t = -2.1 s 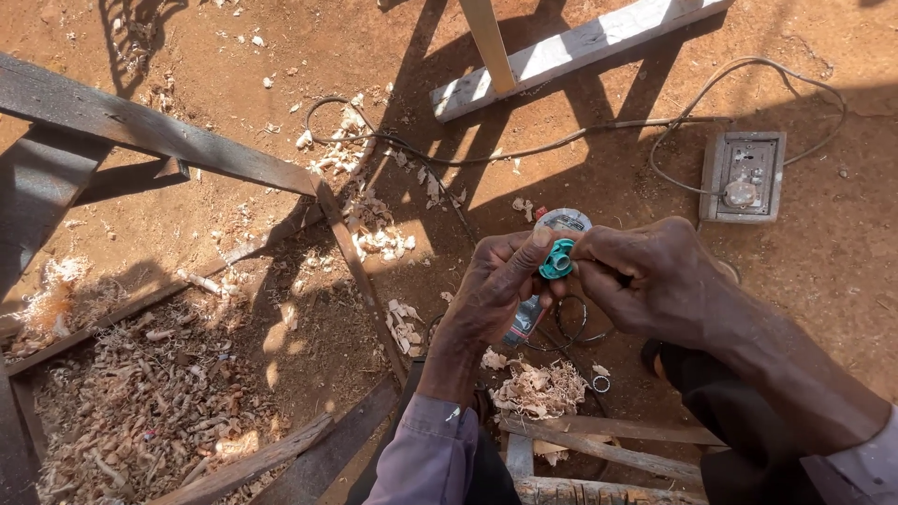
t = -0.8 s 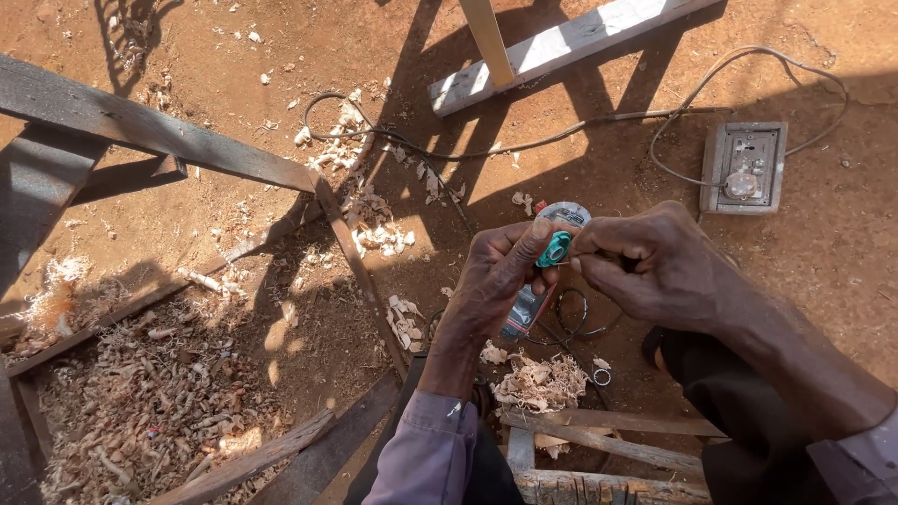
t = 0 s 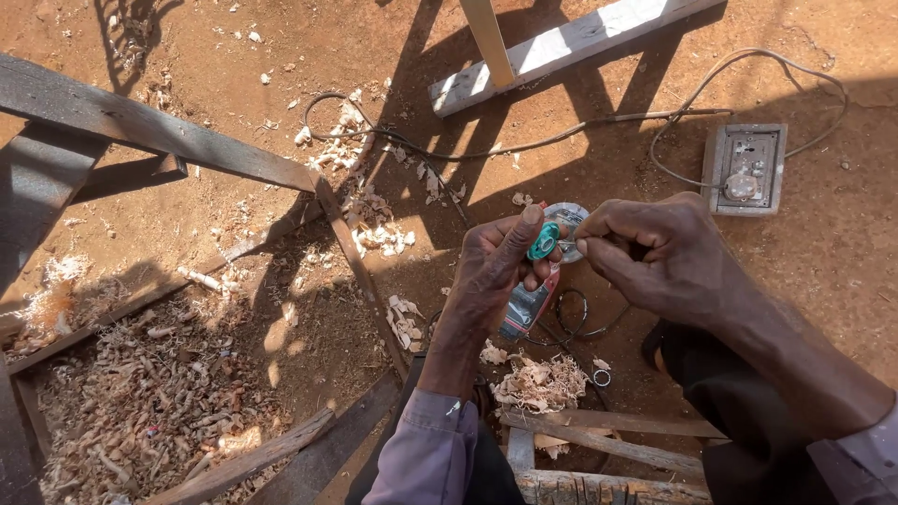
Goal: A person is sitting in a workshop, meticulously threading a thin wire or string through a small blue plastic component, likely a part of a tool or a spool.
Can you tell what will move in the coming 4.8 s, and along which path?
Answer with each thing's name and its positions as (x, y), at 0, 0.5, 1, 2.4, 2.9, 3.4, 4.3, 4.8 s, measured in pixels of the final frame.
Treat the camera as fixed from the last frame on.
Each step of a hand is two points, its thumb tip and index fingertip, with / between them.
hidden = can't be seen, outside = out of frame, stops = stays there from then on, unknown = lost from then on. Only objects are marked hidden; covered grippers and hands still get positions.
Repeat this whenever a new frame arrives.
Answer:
thin metal wire pin: (567, 241) (565, 247) (562, 242) (551, 245) stops
left hand: (534, 212)/(559, 240) (543, 215)/(559, 249) (539, 212)/(561, 245) (512, 210)/(563, 226) stops
right hand: (580, 243)/(578, 257) (575, 246)/(578, 265) (576, 242)/(576, 264) (560, 250)/(561, 250) (560, 248)/(563, 260) (555, 242)/(556, 253) (564, 239)/(566, 251) (562, 242)/(564, 253)

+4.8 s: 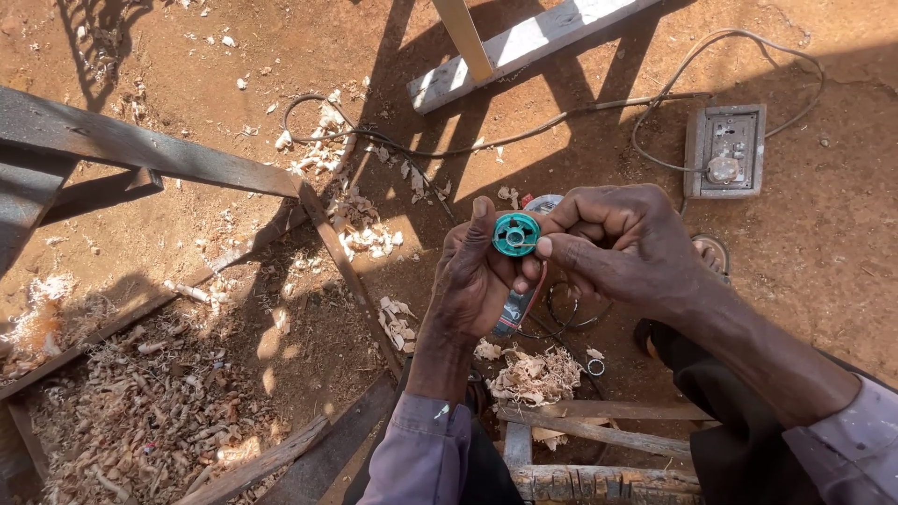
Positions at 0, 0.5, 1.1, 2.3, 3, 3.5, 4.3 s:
left hand: (482, 204)/(543, 217) (492, 208)/(546, 222) (489, 208)/(545, 221) (508, 208)/(529, 252) (521, 213)/(520, 256) (522, 214)/(516, 255) (521, 209)/(521, 248)
right hand: (538, 236)/(540, 247) (539, 237)/(541, 251) (533, 237)/(535, 251) (538, 246)/(535, 251) (540, 253)/(540, 265) (543, 246)/(551, 267) (542, 243)/(544, 249)

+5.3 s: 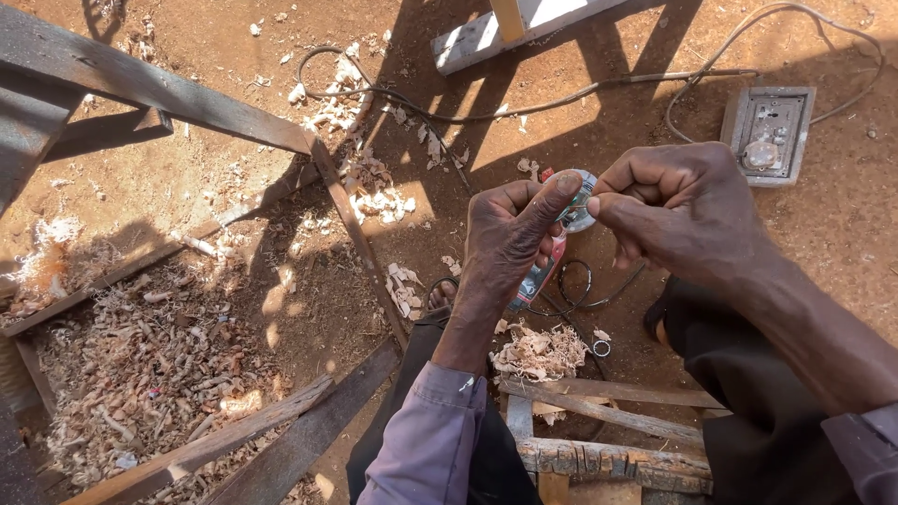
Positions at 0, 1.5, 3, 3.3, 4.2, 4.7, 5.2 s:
round teal plastic nozzle part: hidden (579, 208) (550, 204) (562, 206) (556, 207) (534, 195) (564, 207)
thin metal wire pin: (581, 205) hidden (567, 207) (575, 211) (565, 214) (601, 163) (579, 208)
left hand: (572, 181)/(565, 214) (576, 185)/(571, 215) (537, 162)/(564, 198) (556, 171)/(567, 222) (550, 176)/(573, 218) (565, 184)/(524, 155) (594, 216)/(543, 155)
right hand: (582, 203)/(587, 217) (574, 213)/(589, 227) (579, 203)/(587, 212) (579, 207)/(582, 222) (576, 217)/(582, 231) (617, 161)/(616, 188) (595, 201)/(600, 212)

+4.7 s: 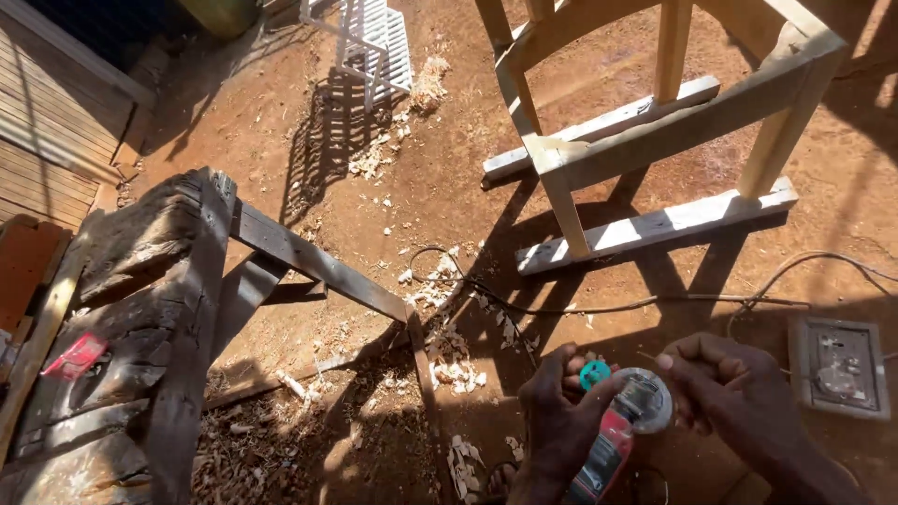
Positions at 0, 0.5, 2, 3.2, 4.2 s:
round teal plastic nozzle part: (595, 375) (618, 386) (619, 406) outside outside
thin metal wire pin: (647, 356) (631, 389) (637, 389) (762, 473) outside
left hand: (620, 369)/(587, 343) (644, 398)/(599, 344) (633, 413)/(599, 346) outside/(671, 457) outside
right hand: (659, 357)/(662, 378) (644, 385)/(649, 395) (644, 400)/(659, 418) (777, 483)/(776, 501) outside

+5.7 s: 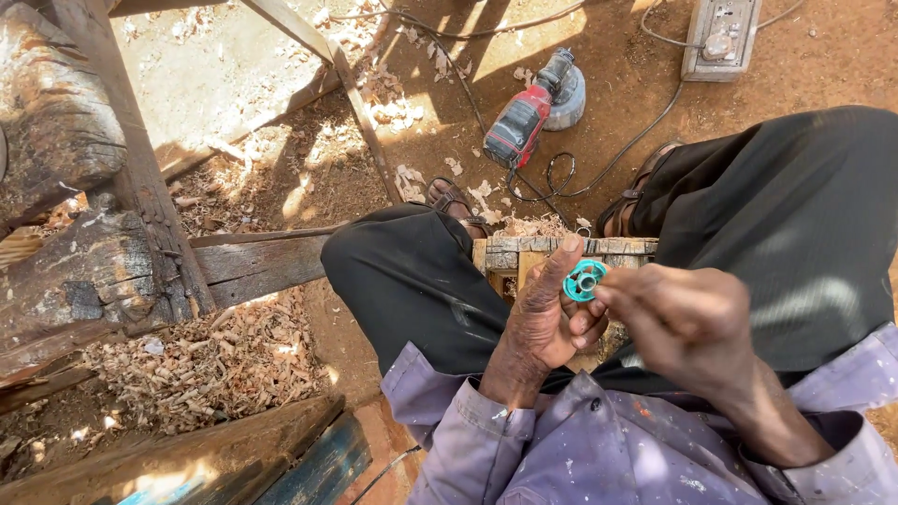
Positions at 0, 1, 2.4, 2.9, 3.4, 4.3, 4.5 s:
thin metal wire pin: (595, 285) (597, 278) (626, 278) (629, 274) (620, 281) (611, 286) (612, 287)
left hand: (571, 240)/(598, 285) (563, 235)/(607, 272) (613, 270)/(596, 234) (605, 273)/(601, 244) (604, 275)/(604, 246) (622, 313)/(589, 277) (630, 317)/(588, 283)
right hand: (618, 286)/(617, 278) (612, 281)/(614, 280) (644, 292)/(635, 281) (643, 288)/(643, 290) (640, 286)/(639, 297) (641, 297)/(611, 280) (642, 292)/(622, 285)

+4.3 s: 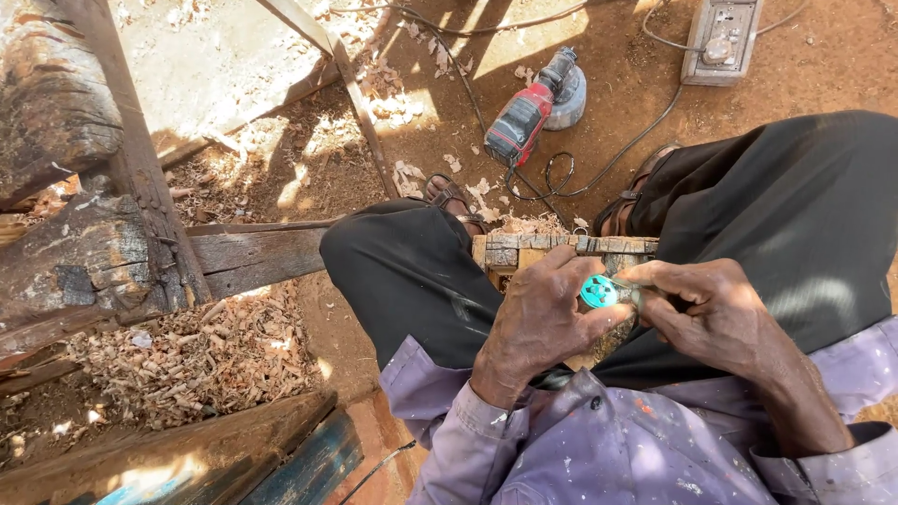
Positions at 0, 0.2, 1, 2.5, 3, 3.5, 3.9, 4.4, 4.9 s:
left hand: (626, 310)/(594, 274) (635, 315)/(594, 280) (617, 299)/(589, 284) (609, 294)/(592, 269) (603, 296)/(588, 278) (612, 293)/(589, 277) (609, 294)/(588, 273) (620, 292)/(587, 270) (635, 295)/(596, 261)
right hand: (646, 295)/(615, 277) (646, 290)/(627, 283) (637, 281)/(627, 284) (620, 285)/(618, 292) (627, 282)/(621, 294) (627, 282)/(620, 291) (627, 281)/(619, 295) (627, 275)/(623, 281) (641, 269)/(639, 286)

